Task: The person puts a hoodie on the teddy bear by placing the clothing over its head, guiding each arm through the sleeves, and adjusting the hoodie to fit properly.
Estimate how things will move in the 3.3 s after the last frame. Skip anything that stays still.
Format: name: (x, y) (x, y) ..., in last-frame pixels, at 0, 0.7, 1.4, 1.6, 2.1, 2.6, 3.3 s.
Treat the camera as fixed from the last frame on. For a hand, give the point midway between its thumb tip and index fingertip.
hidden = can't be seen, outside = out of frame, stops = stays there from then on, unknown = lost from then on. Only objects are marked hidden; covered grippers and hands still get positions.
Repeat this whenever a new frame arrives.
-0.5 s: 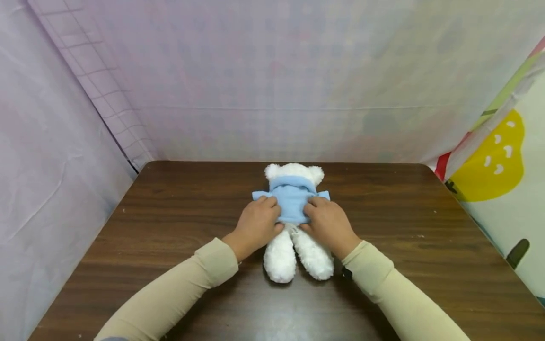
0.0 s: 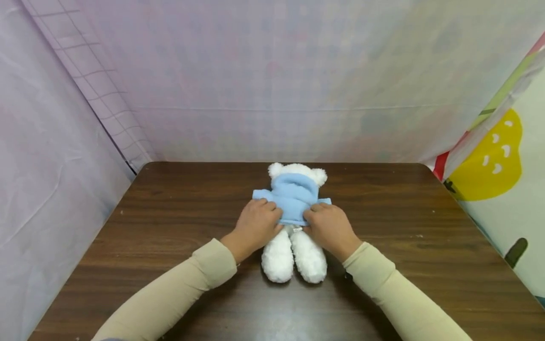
white teddy bear: (293, 222) (292, 222) (290, 222) (290, 224) (301, 217) (308, 221) (293, 225)
light blue toy hoodie: (293, 200) (291, 201) (290, 201) (291, 198) (293, 188) (294, 193) (287, 188)
left hand: (286, 220) (285, 221) (295, 212) (293, 207) (287, 199) (291, 213) (291, 203)
right hand: (315, 223) (323, 218) (314, 204) (314, 204) (321, 196) (312, 199) (305, 208)

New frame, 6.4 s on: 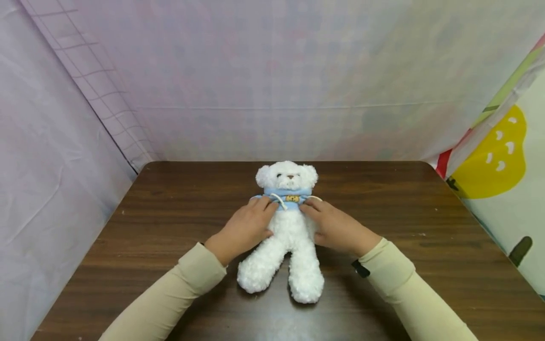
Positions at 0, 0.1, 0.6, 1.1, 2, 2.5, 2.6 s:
light blue toy hoodie: (287, 199) (287, 199) (288, 203) (287, 210) stops
left hand: (283, 219) (284, 219) (283, 221) (282, 225) (276, 228) stops

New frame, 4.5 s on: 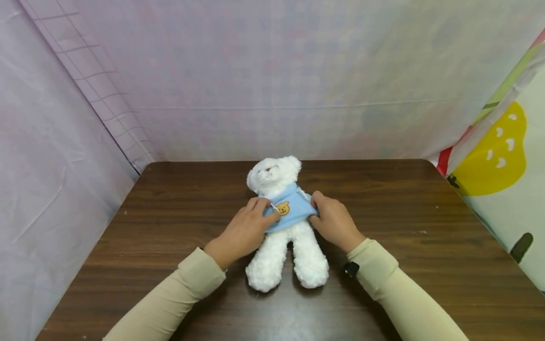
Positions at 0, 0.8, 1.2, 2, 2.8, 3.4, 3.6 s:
light blue toy hoodie: (285, 209) (288, 209) (288, 210) (287, 210) (292, 212) (295, 208) (298, 208)
left hand: (281, 218) (282, 223) (283, 224) (281, 224) (278, 235) (301, 217) (311, 215)
right hand: (320, 211) (322, 211) (321, 213) (320, 209) (336, 193) (328, 207) (328, 208)

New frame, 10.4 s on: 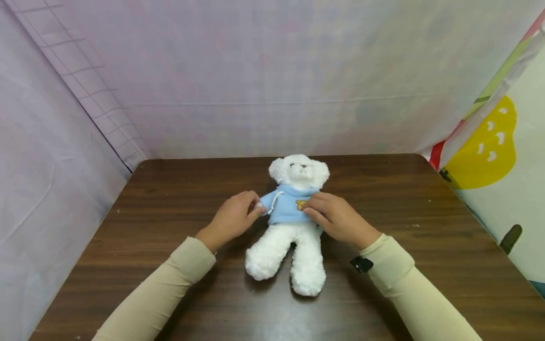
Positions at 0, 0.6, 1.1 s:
left hand: (270, 207) (265, 207) (254, 200)
right hand: (313, 210) (339, 207) (349, 202)

